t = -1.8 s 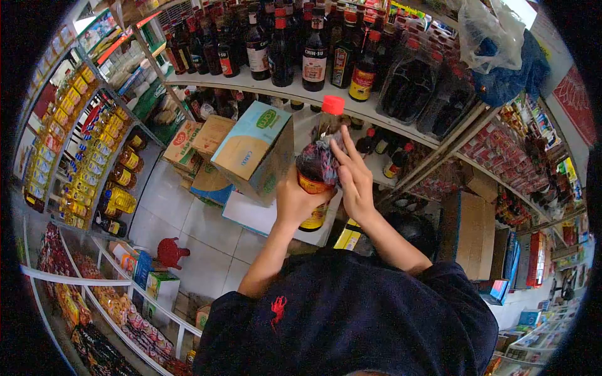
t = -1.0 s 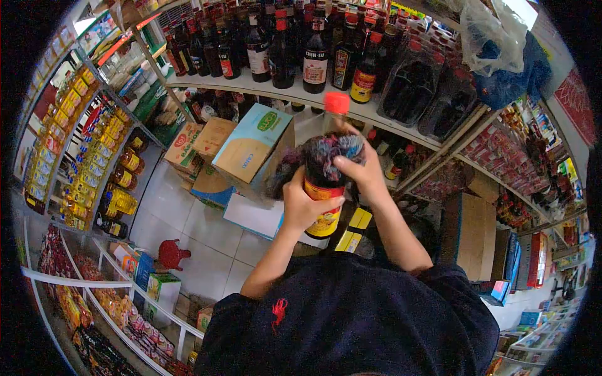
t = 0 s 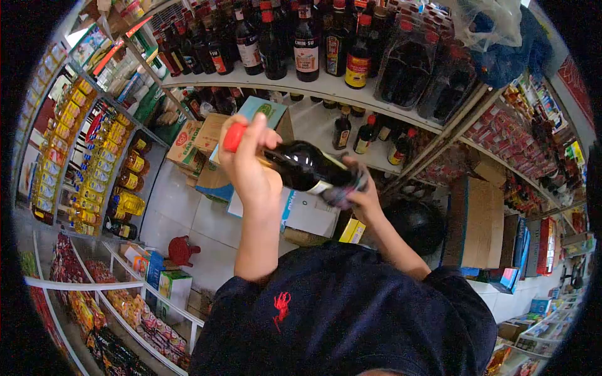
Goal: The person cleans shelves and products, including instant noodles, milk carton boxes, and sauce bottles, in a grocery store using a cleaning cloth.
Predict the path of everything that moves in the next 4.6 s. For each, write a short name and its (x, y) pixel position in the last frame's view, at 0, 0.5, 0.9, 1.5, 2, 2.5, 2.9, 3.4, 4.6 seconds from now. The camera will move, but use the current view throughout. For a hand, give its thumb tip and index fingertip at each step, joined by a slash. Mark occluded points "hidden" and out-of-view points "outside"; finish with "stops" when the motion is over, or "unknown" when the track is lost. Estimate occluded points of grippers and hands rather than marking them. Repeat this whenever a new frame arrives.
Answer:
dark multicolored cleaning cloth: (346, 186) (350, 171) (358, 226) (372, 158) (418, 231) (410, 254) (416, 256) (415, 251) (324, 229)
dark sauce bottle with red cap and yellow label: (301, 166) (347, 178) (336, 164) (364, 158) (390, 149) (391, 145) (388, 141) (377, 143) (385, 139)
left hand: (267, 126)/(249, 118) (312, 164)/(296, 146) (272, 118)/(264, 109) (391, 180)/(392, 172) (398, 146)/(396, 137) (401, 136)/(392, 125) (395, 126)/(389, 120) (379, 132)/(375, 122) (322, 236)/(316, 233)
right hand: (346, 190)/(345, 161) (338, 158)/(316, 153) (364, 161)/(337, 173) (375, 165)/(363, 163) (433, 235)/(425, 231) (426, 264)/(418, 260) (425, 261)/(418, 258) (425, 255)/(417, 252) (404, 134)/(410, 131)

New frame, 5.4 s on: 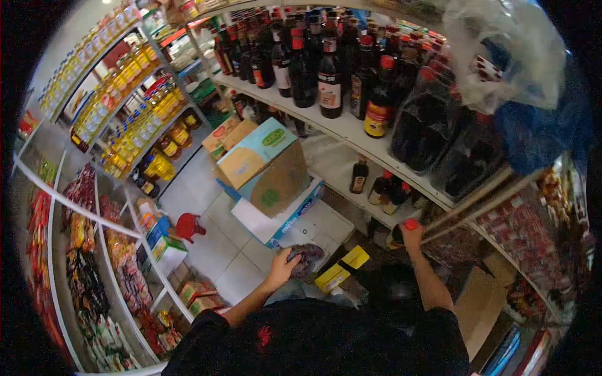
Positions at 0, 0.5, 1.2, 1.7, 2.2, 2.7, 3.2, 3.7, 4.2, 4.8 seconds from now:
dark multicolored cleaning cloth: (304, 258) (383, 266) (404, 274) (410, 274) (379, 309) (351, 266) (407, 275) (356, 278) (345, 275) (387, 269)
dark sauce bottle with red cap and yellow label: (401, 234) (381, 291) (423, 318) (413, 325) (409, 336) (411, 297) (402, 313) (430, 313) (396, 307) (382, 269)
left hand: (301, 257)/(298, 252) (373, 276)/(373, 262) (409, 268)/(415, 255) (408, 273)/(411, 265) (397, 257)/(412, 259) (383, 251)/(382, 247) (430, 265)/(432, 265) (390, 241)/(402, 254) (370, 236)/(360, 247) (390, 271)/(396, 265)
right hand: (404, 223)/(408, 224) (410, 262)/(419, 259) (440, 312)/(453, 307) (419, 326)/(437, 319) (425, 355)/(442, 352) (481, 292)/(479, 289) (402, 324)/(414, 317) (481, 347)/(490, 337) (402, 316)/(409, 312) (359, 281)/(362, 267)

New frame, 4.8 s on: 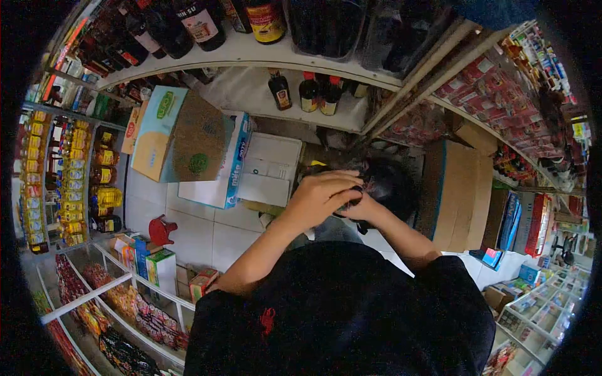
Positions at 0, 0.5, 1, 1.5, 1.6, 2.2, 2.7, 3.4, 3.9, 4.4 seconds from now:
dark multicolored cleaning cloth: (348, 193) (251, 207) (244, 242) (245, 242) (247, 241) (229, 230) (167, 310) (162, 365) outside outside
dark sauce bottle with red cap and yellow label: (343, 193) (339, 137) (350, 106) (348, 102) (349, 102) (341, 108) hidden hidden hidden hidden
left hand: (353, 194)/(357, 183) (238, 195)/(239, 200) (223, 235)/(230, 241) (223, 237)/(230, 241) (226, 235)/(232, 240) (219, 227)/(218, 221) (156, 322)/(152, 320) (195, 372)/outside (205, 369)/outside (210, 372)/outside
right hand: (326, 212)/(321, 194) (341, 129)/(345, 128) (354, 92)/(359, 93) (362, 86)/(365, 82) (359, 85)/(363, 80) (313, 153)/(311, 149) (170, 299)/(173, 294) (156, 356)/(155, 366) outside outside

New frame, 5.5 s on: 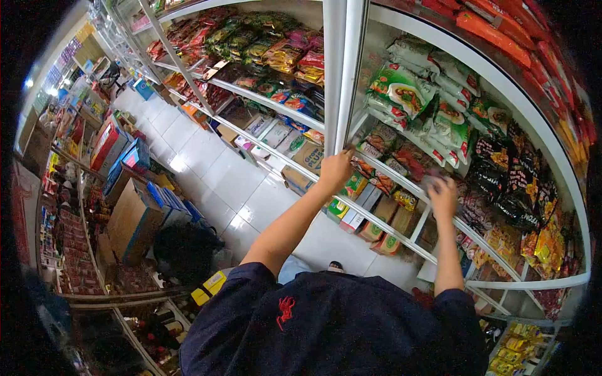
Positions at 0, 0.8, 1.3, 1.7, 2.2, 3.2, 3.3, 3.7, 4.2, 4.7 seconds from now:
dark multicolored cleaning cloth: (434, 183) (457, 193) (385, 154) (366, 123) (368, 128) (473, 210) (451, 193) (428, 163) (474, 215) (513, 250)
left hand: (347, 163)/(351, 151) (346, 156)/(350, 152) (344, 160)/(351, 151) (344, 159)/(351, 151) (344, 160)/(350, 154) (403, 175)/(409, 164) (408, 178)/(412, 166) (404, 186)/(408, 168) stops
right hand: (431, 187)/(435, 180) (448, 198)/(454, 192) (380, 157)/(384, 150) (359, 128)/(361, 120) (363, 134)/(367, 125) (466, 207)/(473, 206) (446, 193)/(453, 189) (420, 172)/(429, 166) (468, 216)/(477, 215) (508, 248)/(515, 248)

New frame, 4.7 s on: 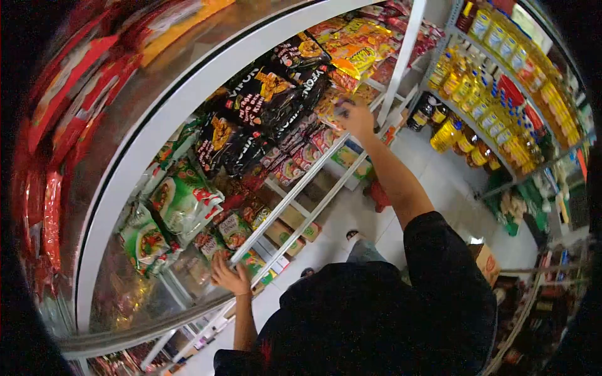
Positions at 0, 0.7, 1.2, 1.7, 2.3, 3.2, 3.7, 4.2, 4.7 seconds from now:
dark multicolored cleaning cloth: (343, 111) (326, 141) (243, 228) (325, 158) (400, 292) (232, 275) (239, 270) (236, 282) (232, 270)
left hand: (237, 261)/(219, 254) (342, 165)/(325, 147) (249, 228)/(232, 222) (332, 166)/(315, 155) (408, 294)/(407, 289) (237, 270)/(232, 270) (243, 264)/(240, 270) (234, 270)/(231, 272) (235, 266)/(234, 269)
right hand: (339, 119)/(342, 107) (330, 134)/(324, 125) (346, 147)/(341, 125) (353, 161)/(347, 141) (407, 230)/(409, 224) (303, 241)/(292, 244) stops

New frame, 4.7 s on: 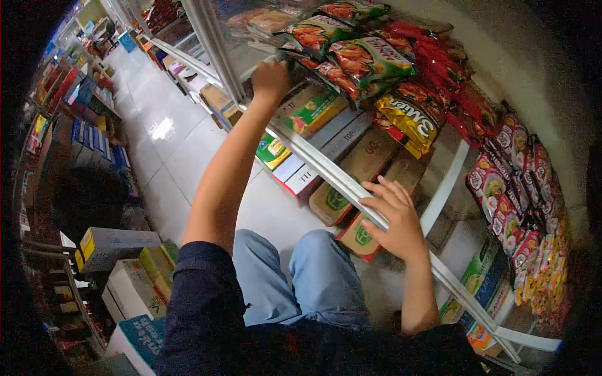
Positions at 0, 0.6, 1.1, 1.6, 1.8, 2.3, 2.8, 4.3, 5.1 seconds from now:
dark multicolored cleaning cloth: (280, 66) (400, 192) (450, 156) (443, 139) (446, 132) (447, 145) (498, 292) (343, 202) (312, 220)
brown Fami milk carton box: (353, 177) (353, 177) (353, 177) (353, 177) (353, 177) (353, 177) (353, 177) (339, 187) (329, 193)
left hand: (289, 72)/(284, 73) (407, 168)/(411, 152) outside (357, 189)/(363, 178) (352, 171)/(359, 159) (350, 171)/(358, 160) (350, 176)/(360, 164) (338, 225)/(314, 189) (322, 234)/(307, 209)
right hand: (367, 221)/(366, 202) (385, 210)/(408, 168) (444, 164)/(456, 144) (439, 143)/(449, 132) (443, 133)/(452, 129) (446, 142)/(457, 141) (497, 290)/(500, 293) (356, 188)/(367, 172) (326, 223)/(315, 205)

